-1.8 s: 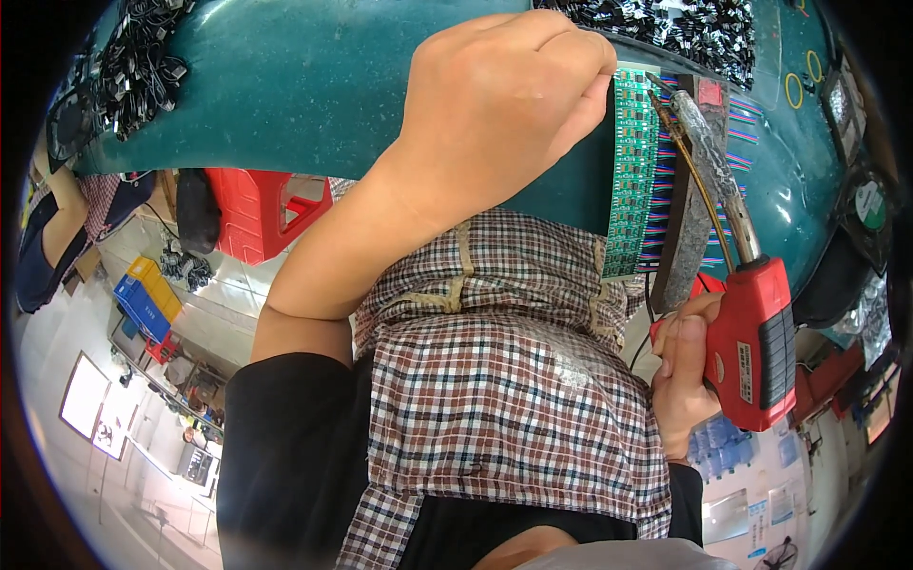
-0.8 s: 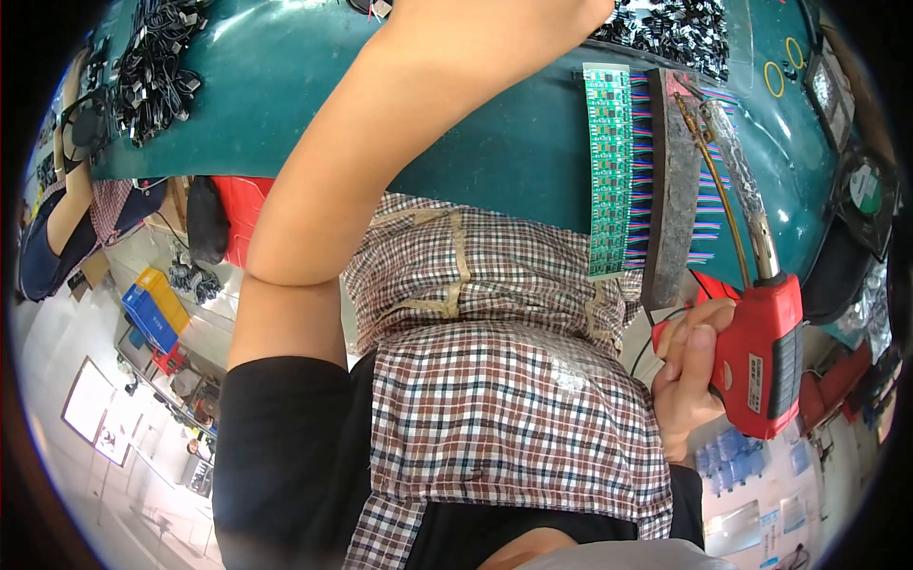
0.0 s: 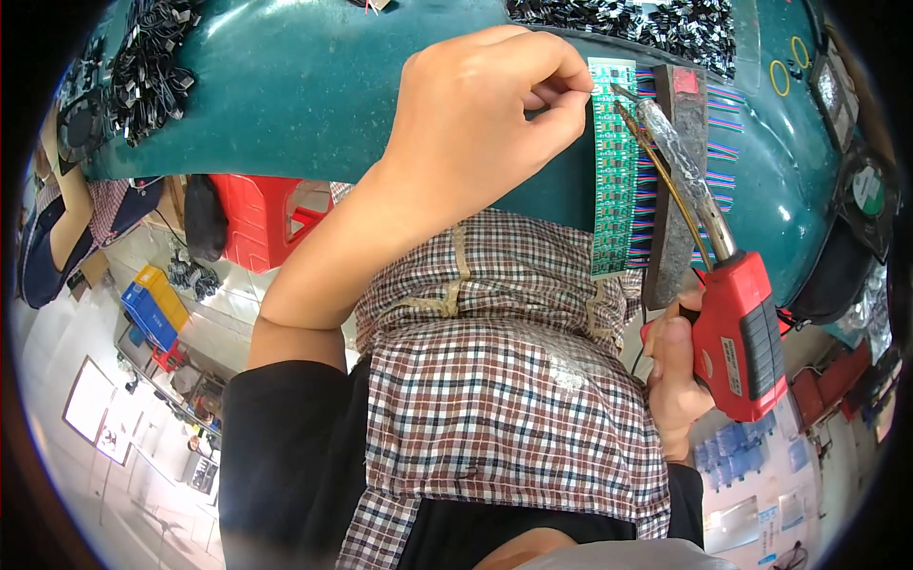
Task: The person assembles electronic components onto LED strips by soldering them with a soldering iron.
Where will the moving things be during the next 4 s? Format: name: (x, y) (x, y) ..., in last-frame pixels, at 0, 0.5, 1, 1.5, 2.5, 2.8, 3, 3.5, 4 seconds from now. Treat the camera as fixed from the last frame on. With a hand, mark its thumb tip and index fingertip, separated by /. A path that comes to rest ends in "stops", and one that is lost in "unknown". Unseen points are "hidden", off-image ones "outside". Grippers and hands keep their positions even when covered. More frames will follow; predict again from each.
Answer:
red soldering gun: (736, 299) (729, 287) (726, 291) (727, 296) (758, 320) (758, 321) (757, 321) (753, 318) (744, 314)
left hand: (567, 93)/(576, 78) (566, 94)/(574, 76) (573, 95)/(571, 85) (572, 93)/(566, 85) outside outside outside outside (565, 118)/(572, 99)
right hand: (658, 320)/(675, 309) (655, 311)/(667, 313) (655, 316)/(667, 305) (657, 317)/(668, 308) (682, 322)/(689, 323) (687, 321)/(693, 325) (684, 320)/(688, 325) (682, 322)/(689, 322) (667, 321)/(679, 324)

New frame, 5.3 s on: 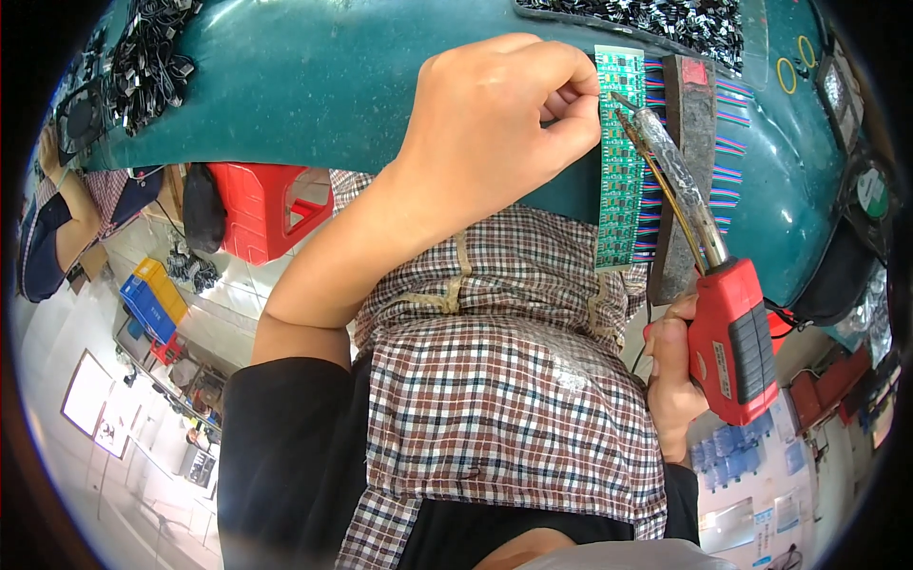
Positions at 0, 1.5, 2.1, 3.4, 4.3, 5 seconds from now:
red soldering gun: (730, 305) (724, 300) (760, 329) (742, 329) (716, 308) (716, 309)
left hand: (574, 101)/(579, 84) (573, 99)/(578, 82) (565, 62)/(565, 50) (574, 117)/(585, 105) (574, 113)/(583, 98) (570, 113)/(580, 99)
right hand: (659, 321)/(672, 318) (656, 316)/(671, 308) (687, 326)/(685, 332) (671, 332)/(676, 331) (652, 324)/(661, 326) (657, 322)/(663, 320)

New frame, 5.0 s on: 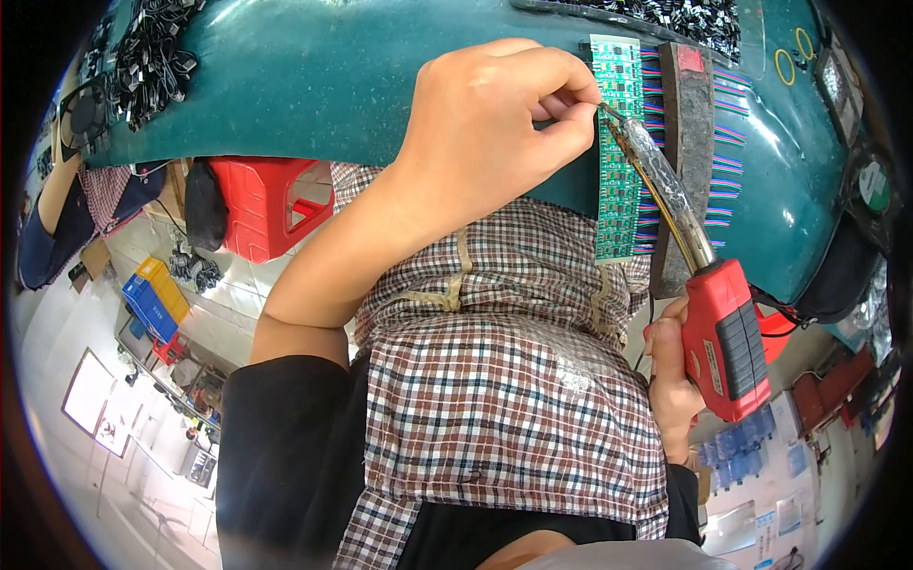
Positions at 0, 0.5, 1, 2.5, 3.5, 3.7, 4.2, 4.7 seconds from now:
red soldering gun: (720, 305) (722, 314) (745, 333) (822, 434) (714, 311) stops
left hand: (572, 106)/(581, 92) (573, 111)/(579, 98) (577, 110)/(587, 95) outside (568, 117)/(574, 103) stops
right hand: (661, 319)/(667, 317) (657, 329)/(666, 327) (674, 336)/(682, 343) (779, 419)/(807, 405) (651, 317)/(659, 312) (649, 318)/(659, 317) stops

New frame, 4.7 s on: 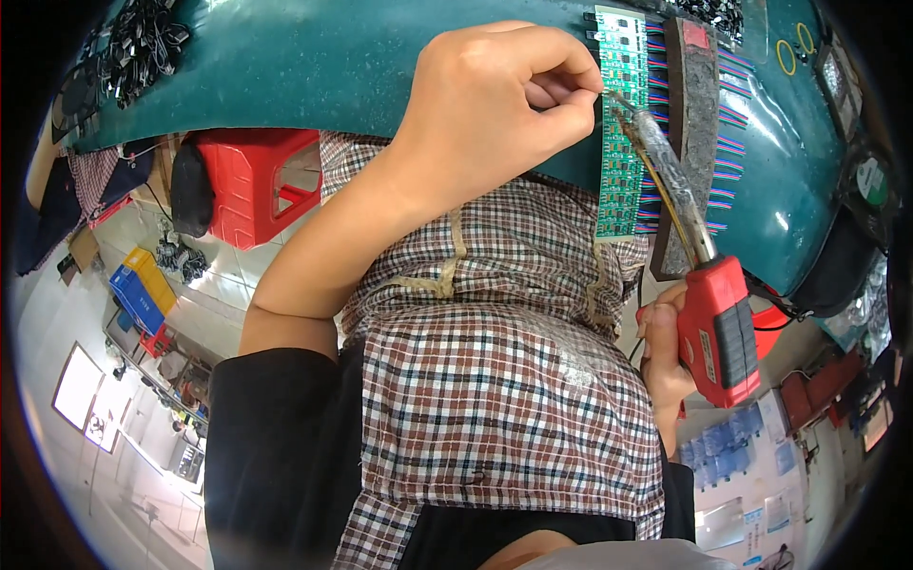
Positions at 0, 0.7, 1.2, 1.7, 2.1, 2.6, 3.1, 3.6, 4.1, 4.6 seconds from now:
red soldering gun: (718, 301) (721, 309) (738, 327) (738, 331) (739, 329) (724, 326) (707, 300) (705, 296) (704, 296) (702, 302)
left hand: (578, 94)/(584, 77) (582, 92)/(583, 82) (571, 90)/(567, 77) outside outside (587, 110)/(587, 91) (580, 106)/(574, 97) (578, 102)/(576, 95) stops
right hand: (651, 303)/(662, 306) (656, 307)/(664, 312) (671, 313)/(673, 317) (673, 316)/(677, 318) (673, 315)/(676, 315) (658, 318)/(667, 326) (645, 307)/(652, 302) (643, 304)/(654, 301) (645, 306)/(650, 308) (645, 309)/(650, 310)

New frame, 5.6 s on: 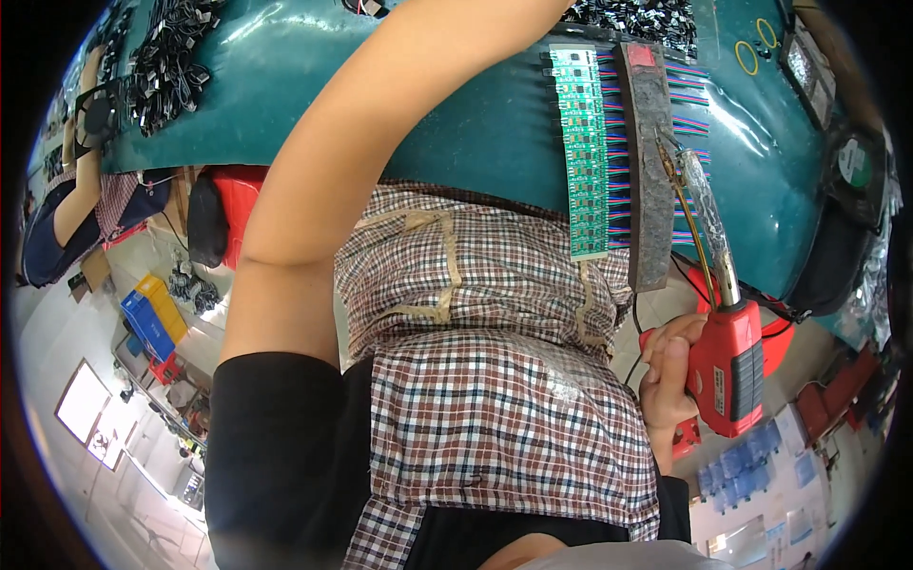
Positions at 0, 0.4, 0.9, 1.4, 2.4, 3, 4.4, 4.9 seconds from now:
red soldering gun: (730, 341) (733, 334) (735, 331) (738, 329) (697, 322) (699, 318) (696, 325) (703, 333)
left hand: outside outside outside (590, 30)/(580, 24) (552, 152)/(557, 139) stops
right hand: (668, 336)/(676, 333) (670, 331)/(676, 327) (674, 331)/(671, 336) (677, 329)/(677, 328) (635, 334)/(641, 331) (637, 333)/(644, 331) (644, 336)/(649, 335) (652, 336)/(656, 331)

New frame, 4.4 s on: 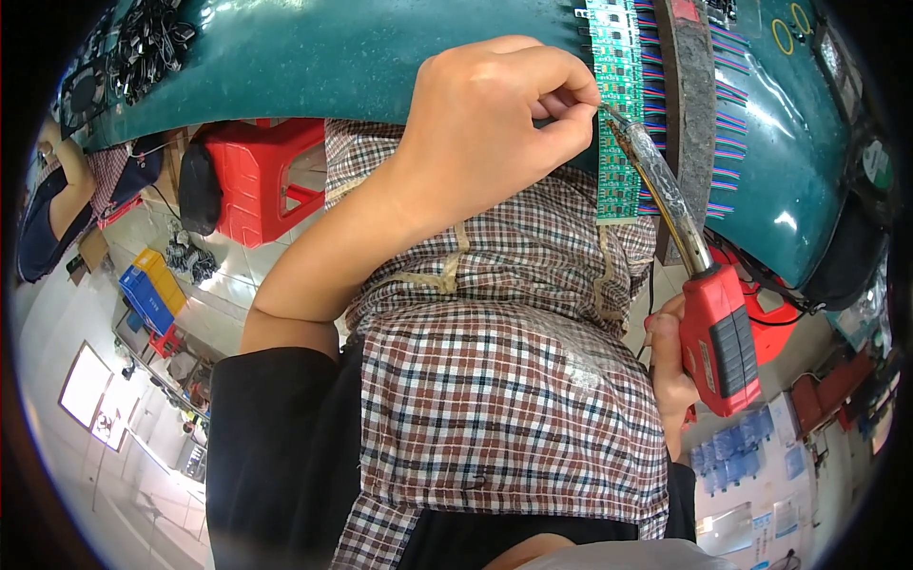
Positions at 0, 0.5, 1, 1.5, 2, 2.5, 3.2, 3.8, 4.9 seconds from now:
red soldering gun: (716, 308) (723, 317) (715, 307) (743, 322) (762, 341) (763, 333) (751, 332) (729, 326) (712, 308)
right hand: (662, 314)/(666, 314) (670, 315)/(674, 310) (667, 312)/(665, 312) (679, 315)/(681, 311) (698, 322)/(709, 308) (702, 314)/(707, 305) (683, 320)/(692, 313) (665, 322)/(667, 322) (655, 317)/(660, 317)

